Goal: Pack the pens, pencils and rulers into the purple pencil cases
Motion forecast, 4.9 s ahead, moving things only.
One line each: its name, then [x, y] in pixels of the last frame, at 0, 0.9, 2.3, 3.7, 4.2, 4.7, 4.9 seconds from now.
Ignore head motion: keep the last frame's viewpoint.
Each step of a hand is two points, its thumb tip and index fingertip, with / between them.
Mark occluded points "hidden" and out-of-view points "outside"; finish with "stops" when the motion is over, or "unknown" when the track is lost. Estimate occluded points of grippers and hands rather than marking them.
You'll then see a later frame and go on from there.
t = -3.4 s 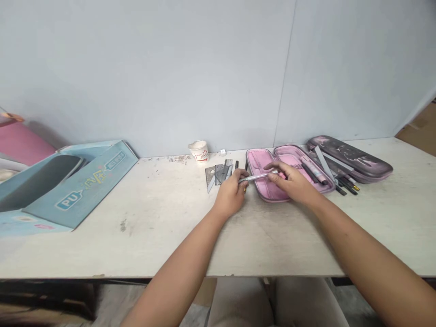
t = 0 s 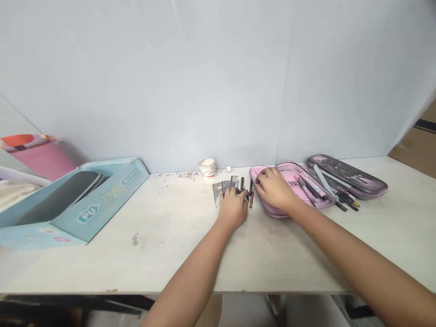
red pencil with gold end: [246, 190] [246, 190] [246, 190] hidden [268, 184] [276, 173] [277, 171]
small white pencil sharpener: [228, 168] [228, 168] [228, 168] [228, 168] [228, 168] [236, 172] [240, 174]
left hand: [247, 200]/[248, 193] [240, 198]/[240, 192] [320, 201]/[317, 194] [237, 189]/[237, 189] [233, 186]/[236, 192] [234, 165]/[224, 163] [235, 163]/[230, 163]
right hand: [258, 183]/[258, 181] [240, 191]/[244, 190] [326, 191]/[322, 186] [240, 195]/[242, 192] [270, 189]/[266, 187] [282, 176]/[279, 177] [284, 174]/[280, 177]

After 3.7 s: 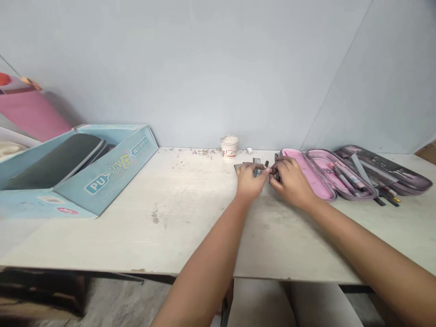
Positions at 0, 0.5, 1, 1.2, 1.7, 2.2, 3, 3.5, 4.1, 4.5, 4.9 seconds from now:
red pencil with gold end: hidden [303, 167] [316, 156] [317, 155] [308, 166] [300, 181] [296, 181] [296, 175] [295, 176] [295, 177] [299, 181]
small white pencil sharpener: [249, 150] [249, 150] [262, 154] [269, 155] [292, 162] [295, 179] [289, 178] [288, 174] [283, 172] [287, 176] [284, 176]
left hand: [267, 170]/[265, 170] [264, 166]/[264, 173] [255, 145]/[244, 143] [257, 143]/[250, 143] [293, 155]/[291, 162] [304, 180]/[300, 180] [300, 176]/[293, 181] [300, 175]/[293, 179] [296, 173]/[289, 177] [297, 180]/[291, 179] [291, 177]/[286, 176]
right hand: [271, 176]/[271, 173] [307, 173]/[299, 171] [323, 160]/[315, 162] [325, 158]/[316, 161] [314, 170]/[306, 168] [303, 185]/[297, 186] [305, 185]/[303, 190] [302, 183]/[301, 189] [298, 180]/[296, 184] [296, 177]/[296, 187] [300, 179]/[302, 190]

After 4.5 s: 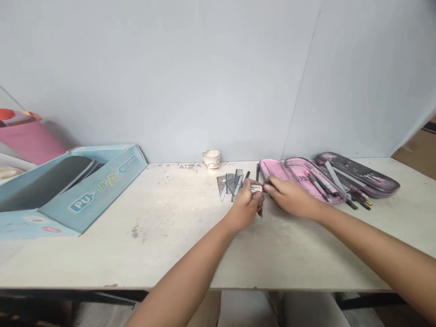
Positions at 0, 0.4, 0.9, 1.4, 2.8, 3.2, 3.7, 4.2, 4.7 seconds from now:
red pencil with gold end: [266, 188] [270, 192] [271, 187] [274, 187] [274, 187] [275, 183] [319, 176] [321, 182] [322, 188]
small white pencil sharpener: [256, 188] [254, 188] [248, 183] [254, 188] [262, 191] [263, 186] [313, 170] [297, 167] [179, 183]
left hand: [264, 192]/[262, 191] [259, 189]/[257, 188] [253, 181]/[251, 182] [263, 190]/[258, 186] [267, 194]/[266, 192] [270, 189]/[267, 186] [320, 173]/[313, 173] [300, 169]/[296, 170] [187, 183]/[187, 184]
right hand: [266, 189]/[268, 198] [271, 190]/[273, 200] [272, 188]/[266, 178] [275, 190]/[268, 185] [280, 188]/[269, 186] [279, 185]/[270, 183] [326, 180]/[315, 170] [313, 178]/[305, 171] [218, 164]/[217, 159]

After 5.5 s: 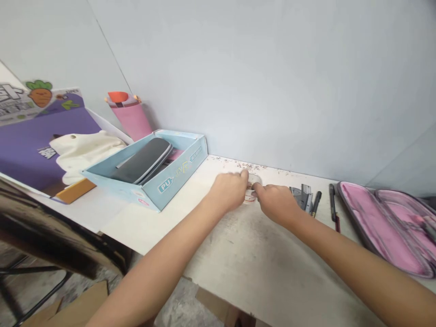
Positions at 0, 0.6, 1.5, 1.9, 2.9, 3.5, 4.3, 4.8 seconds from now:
red pencil with gold end: [337, 223] [337, 223] [337, 223] [337, 223] [394, 224] outside outside outside
small white pencil sharpener: [254, 185] [253, 185] [412, 188] hidden hidden hidden [407, 194] [407, 194]
white paper cup: [251, 188] [272, 165] [274, 158] stops
slim black pen: [332, 202] [332, 202] [332, 202] [332, 202] [332, 202] [332, 202] [329, 201] [343, 187]
left hand: [248, 181]/[242, 179] [257, 189]/[258, 186] [402, 189]/[406, 183] [361, 171]/[361, 172] [405, 231]/[399, 236] outside [312, 197]/[311, 193] [321, 205]/[323, 190]
right hand: [260, 194]/[258, 192] [280, 167]/[280, 161] [426, 191]/[413, 183] [396, 189]/[389, 184] [413, 241]/[407, 237] outside [336, 199]/[335, 196] [354, 201]/[355, 200]

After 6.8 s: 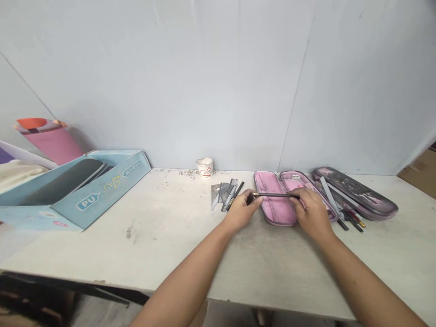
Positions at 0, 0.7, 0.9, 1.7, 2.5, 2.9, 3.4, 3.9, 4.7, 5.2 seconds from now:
slim black pen: [274, 194] [270, 198] [269, 199] [302, 188] hidden hidden hidden hidden [303, 198] [303, 198]
black pen with gold band: [236, 195] [236, 195] [236, 195] [236, 195] [245, 178] [302, 175] [303, 189] [305, 193] [309, 200] [309, 200]
clear grey set square: [215, 195] [215, 195] [215, 195] [215, 195] [215, 195] [215, 195] [215, 195] [225, 189] [213, 193] [212, 202]
left hand: [264, 198]/[261, 202] [255, 201]/[261, 197] [253, 201]/[259, 199] [297, 204]/[296, 199] [240, 191]/[241, 195] [290, 190]/[291, 194] [306, 204]/[302, 200] [229, 195]/[226, 189] [207, 200]/[210, 195] [206, 201]/[205, 194]
right hand: [291, 199]/[287, 197] [290, 200]/[286, 198] [287, 202]/[282, 201] [307, 194]/[312, 193] [284, 199]/[286, 197] [297, 187]/[294, 189] [310, 194]/[313, 194] [286, 198]/[288, 197] [233, 200]/[237, 195] [210, 203]/[214, 200]

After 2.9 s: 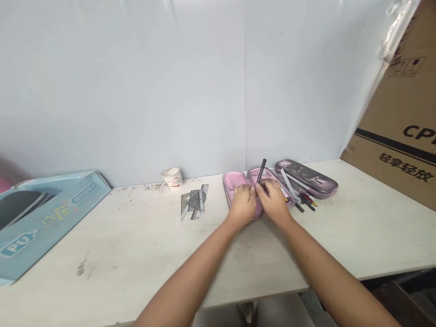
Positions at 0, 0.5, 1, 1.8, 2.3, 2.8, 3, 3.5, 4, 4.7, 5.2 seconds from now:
black pen with gold band: [261, 174] [267, 185] [269, 189] [273, 195] stops
clear grey set square: [185, 204] [185, 204] [195, 199] [183, 206] [182, 216] [177, 203] [184, 190] [236, 184] [239, 194] [237, 200] [237, 200]
left hand: [252, 189]/[256, 193] [269, 199]/[267, 196] [198, 205]/[195, 199] [177, 214]/[180, 209] [176, 215]/[175, 209] unknown
right hand: [257, 185]/[256, 188] [273, 189]/[275, 188] [252, 197]/[255, 195] [204, 209]/[208, 203] [179, 217]/[184, 212] [169, 226]/[178, 215] [191, 203]/[191, 197] [245, 194]/[245, 183] [240, 203]/[244, 202] [206, 213]/[204, 205] [210, 201]/[211, 198]

